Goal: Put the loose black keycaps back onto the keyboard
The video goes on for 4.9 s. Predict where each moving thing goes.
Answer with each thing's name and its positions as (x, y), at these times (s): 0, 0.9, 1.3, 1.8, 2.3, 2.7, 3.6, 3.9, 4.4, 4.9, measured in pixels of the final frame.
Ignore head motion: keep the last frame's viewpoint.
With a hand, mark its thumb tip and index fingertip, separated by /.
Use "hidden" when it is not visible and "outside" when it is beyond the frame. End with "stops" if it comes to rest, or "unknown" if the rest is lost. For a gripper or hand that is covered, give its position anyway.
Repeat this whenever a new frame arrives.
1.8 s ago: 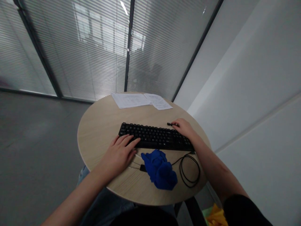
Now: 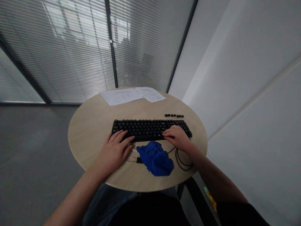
small black keycap: (166, 115) (166, 115) (166, 115) (166, 115) (166, 115) (165, 115) (171, 129) (170, 133) stops
left hand: (131, 145)/(133, 138) (130, 145)/(133, 137) (131, 145)/(133, 137) (130, 145)/(133, 137) (128, 144)/(132, 135) (125, 145)/(130, 139) (126, 143)/(130, 136) stops
right hand: (164, 137)/(162, 137) (165, 137)/(162, 138) (164, 139)/(162, 140) (180, 124)/(176, 122) (173, 116)/(170, 115) (167, 116)/(166, 115) (172, 131)/(171, 130) (170, 134)/(169, 134) stops

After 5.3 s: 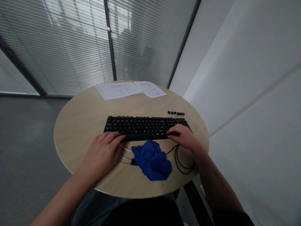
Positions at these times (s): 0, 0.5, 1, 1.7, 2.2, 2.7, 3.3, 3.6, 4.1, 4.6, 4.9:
small black keycap: (169, 112) (169, 112) (169, 112) (169, 112) (169, 112) (169, 112) (177, 125) (173, 129) (170, 132) stops
left hand: (121, 144)/(125, 137) (122, 144)/(125, 137) (122, 144)/(124, 136) (121, 141)/(117, 128) (122, 141)/(120, 129) (122, 143)/(123, 134) stops
right hand: (169, 136)/(167, 134) (168, 136)/(167, 136) (175, 126)/(172, 124) (164, 135)/(164, 121) (161, 130)/(159, 120) (170, 111)/(169, 110) (176, 125)/(176, 123) (174, 132)/(173, 130) (170, 135)/(169, 134) stops

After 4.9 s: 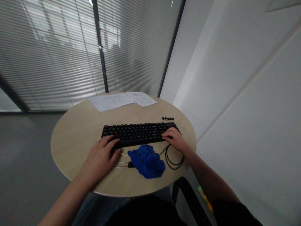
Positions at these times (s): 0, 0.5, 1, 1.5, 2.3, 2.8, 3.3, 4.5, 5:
small black keycap: (163, 118) (163, 118) (163, 118) (163, 118) (163, 118) (163, 119) (167, 127) (167, 136) (167, 136)
right hand: (163, 138)/(162, 137) (163, 138)/(162, 138) (165, 136)/(164, 136) (164, 139)/(164, 139) (168, 127)/(166, 124) (164, 119)/(163, 118) (168, 128)/(168, 127) (167, 138)/(166, 137) (166, 139)/(165, 136)

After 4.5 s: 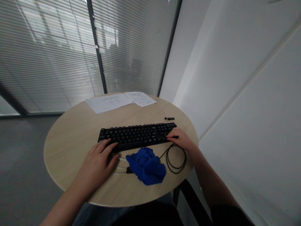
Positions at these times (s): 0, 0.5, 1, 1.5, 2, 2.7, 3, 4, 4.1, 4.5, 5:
small black keycap: (166, 119) (166, 119) (166, 119) (166, 119) (166, 119) (166, 119) (166, 119) (163, 117) (164, 117) (171, 132) (170, 136)
right hand: (167, 139)/(166, 138) (167, 140)/(166, 137) (167, 139)/(167, 138) (166, 139)/(166, 138) (167, 139)/(167, 140) (169, 134)/(167, 133) (170, 116)/(168, 116) (164, 118)/(160, 111) (165, 119)/(161, 111) (171, 134)/(171, 131) (170, 138)/(169, 136)

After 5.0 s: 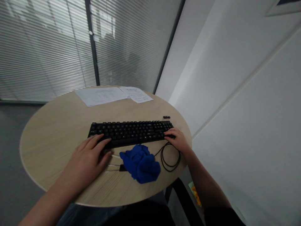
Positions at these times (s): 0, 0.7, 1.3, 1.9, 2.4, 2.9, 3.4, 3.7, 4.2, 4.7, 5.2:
wide black keycap: (166, 117) (166, 117) (166, 117) (166, 117) (164, 115) (173, 133) stops
right hand: (165, 136)/(164, 134) (165, 137)/(165, 136) (166, 138)/(165, 137) (168, 116)/(166, 114) (165, 117)/(164, 115) (173, 134)/(172, 133) (171, 136)/(170, 135) stops

